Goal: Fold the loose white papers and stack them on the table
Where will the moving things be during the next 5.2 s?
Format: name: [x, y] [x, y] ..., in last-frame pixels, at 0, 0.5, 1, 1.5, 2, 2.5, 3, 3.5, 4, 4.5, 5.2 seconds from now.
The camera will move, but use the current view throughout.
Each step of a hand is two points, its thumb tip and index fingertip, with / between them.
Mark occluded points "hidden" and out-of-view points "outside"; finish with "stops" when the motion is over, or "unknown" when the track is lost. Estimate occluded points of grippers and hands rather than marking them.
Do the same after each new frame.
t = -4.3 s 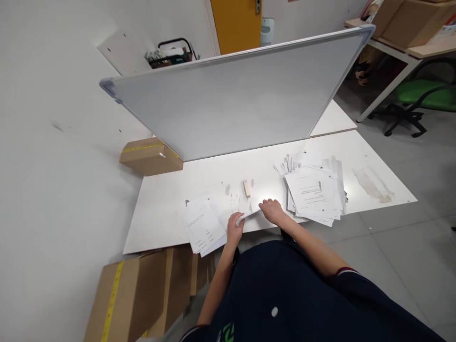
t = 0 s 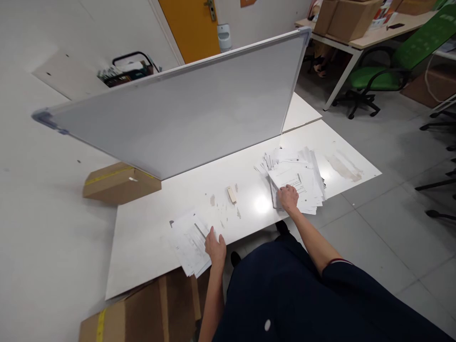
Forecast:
white printed sheets with a dark bar: [291, 182] [248, 208] [241, 213] [241, 221] [235, 212] [241, 224] [244, 223] [252, 221] [253, 218] [252, 215] [233, 232]
left hand: [220, 235]/[212, 227] [231, 218]/[229, 212] [231, 221]/[223, 215] [232, 227]/[234, 223] [229, 224]/[220, 216] [234, 227]/[233, 220] [234, 224]/[235, 220] [242, 226]/[242, 226] [235, 215]/[231, 210] [234, 213]/[232, 202] [224, 229]/[224, 229]
right hand: [281, 191]/[281, 190] [264, 199]/[266, 206] [259, 208]/[254, 208] [254, 214]/[250, 215] [249, 206]/[245, 204] [251, 214]/[248, 212] [252, 211]/[251, 211] [259, 212]/[259, 214] [260, 209]/[260, 211] [259, 207]/[259, 209] [246, 219]/[247, 222]

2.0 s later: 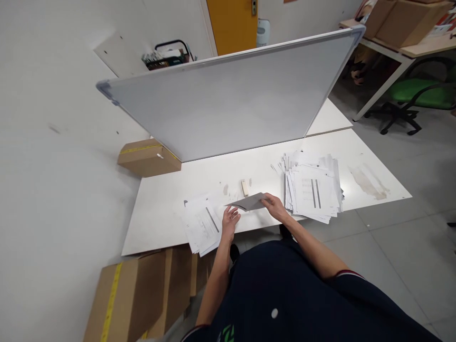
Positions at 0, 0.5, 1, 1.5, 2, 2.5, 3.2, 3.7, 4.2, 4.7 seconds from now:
white printed sheets with a dark bar: [249, 202] [252, 215] [254, 215] [260, 216] [263, 213] [262, 211] [242, 222] [195, 225] [200, 224] [201, 223]
white printed sheets with two stripes: [311, 193] [311, 193] [311, 193] [311, 193] [311, 193] [311, 193] [311, 193] [311, 193] [310, 186] [287, 192]
left hand: [238, 214]/[231, 205] [243, 218]/[243, 211] [243, 215]/[244, 212] [249, 219]/[249, 219] [244, 208]/[241, 202] [244, 205]/[243, 194] [232, 218]/[231, 218] [191, 224]/[179, 226] [197, 229]/[178, 232] [219, 213]/[209, 207]
right hand: [262, 200]/[257, 198] [262, 209]/[258, 206] [262, 206]/[261, 206] [268, 209]/[268, 211] [270, 207]/[269, 209] [268, 204]/[268, 207] [255, 212]/[255, 216] [296, 199]/[305, 193] [299, 199]/[303, 196] [296, 188]/[296, 190]

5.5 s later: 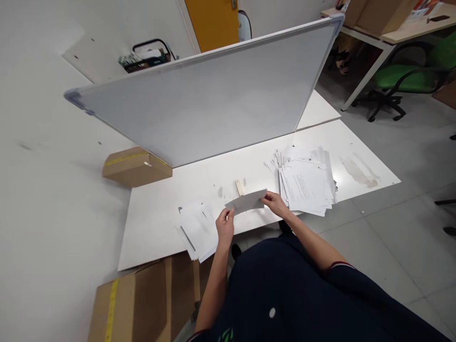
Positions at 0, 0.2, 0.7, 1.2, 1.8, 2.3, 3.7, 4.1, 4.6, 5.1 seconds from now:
white printed sheets with two stripes: [247, 201] [247, 204] [244, 204] [242, 209] [242, 214] [252, 215] [259, 209] stops
left hand: [233, 211]/[233, 216] [233, 213]/[233, 207] [233, 212]/[235, 210] [229, 218]/[221, 209] [235, 221]/[237, 214] [235, 212]/[232, 210] [245, 208]/[239, 204] [246, 208]/[239, 204] [245, 209]/[243, 205] [241, 206]/[241, 195]
right hand: [262, 199]/[262, 200] [260, 201]/[258, 202] [259, 205]/[256, 202] [263, 200]/[258, 199] [259, 207]/[257, 206] [263, 210]/[263, 214] [268, 208]/[267, 211] stops

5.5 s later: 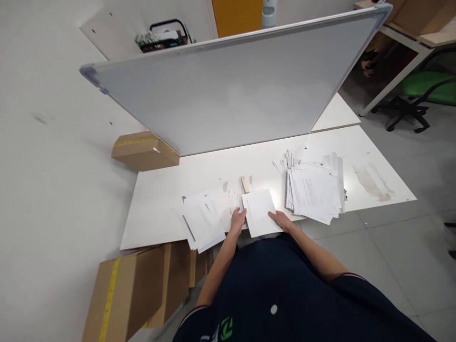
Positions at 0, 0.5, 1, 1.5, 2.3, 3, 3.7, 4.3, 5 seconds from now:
white printed sheets with two stripes: [261, 212] [200, 216] [201, 215] [203, 219] stops
white sheets with paragraphs of text: [312, 191] [312, 191] [313, 189] [273, 202] [256, 210] [261, 206] [249, 213] [249, 220] [244, 203]
left hand: [247, 208]/[243, 207] [191, 219]/[189, 218] [207, 218]/[194, 213] [249, 208]/[247, 201] [237, 204]/[245, 198] [241, 213]/[247, 207] [242, 213]/[241, 205] [233, 206]/[228, 196] [229, 206]/[230, 201]
right hand: [269, 212]/[266, 215] [279, 200]/[278, 197] [302, 197]/[301, 198] [291, 192]/[290, 196] [273, 200]/[272, 207] [278, 194]/[278, 203] [266, 206]/[269, 212] [255, 218]/[253, 213] [270, 201]/[267, 199]

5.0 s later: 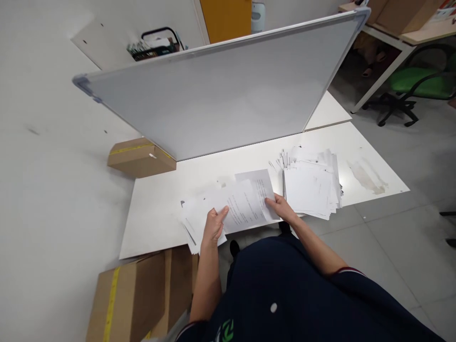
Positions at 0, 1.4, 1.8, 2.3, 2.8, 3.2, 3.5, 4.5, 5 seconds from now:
white sheets with paragraphs of text: [242, 204] [248, 211] [246, 214] [248, 214] [262, 215] [263, 208] [263, 208] [213, 217] [204, 218]
left hand: [227, 208]/[228, 203] [238, 210]/[238, 205] [231, 211]/[228, 205] [239, 216]/[242, 213] [248, 211]/[244, 210] [249, 209]/[246, 206] [246, 206]/[241, 195] [207, 224]/[207, 226] [199, 223]/[186, 221]
right hand: [267, 200]/[265, 199] [258, 206]/[255, 205] [266, 207]/[260, 206] [266, 210]/[264, 211] [269, 210]/[268, 210] [269, 206]/[268, 206] [268, 205]/[268, 205] [257, 211]/[258, 213] [286, 195]/[294, 189]

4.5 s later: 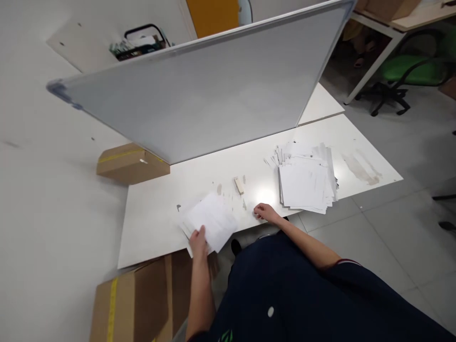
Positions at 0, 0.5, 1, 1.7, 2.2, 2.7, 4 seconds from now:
white sheets with paragraphs of text: [209, 220] [200, 221] [200, 225] stops
white sheets with faint print: [302, 185] [302, 185] [303, 181] [247, 205] [248, 207] [248, 209] [245, 205]
left hand: [205, 226]/[205, 228] [197, 225]/[184, 224] [212, 222]/[202, 216] [236, 209]/[239, 206] [237, 209]/[241, 206] [236, 209]/[239, 209] [232, 208]/[235, 207]
right hand: [255, 209]/[256, 212] [283, 192]/[291, 185] [291, 189]/[288, 193] [261, 201]/[257, 208] [260, 200]/[247, 210] [260, 205]/[261, 212] [264, 200]/[263, 202]

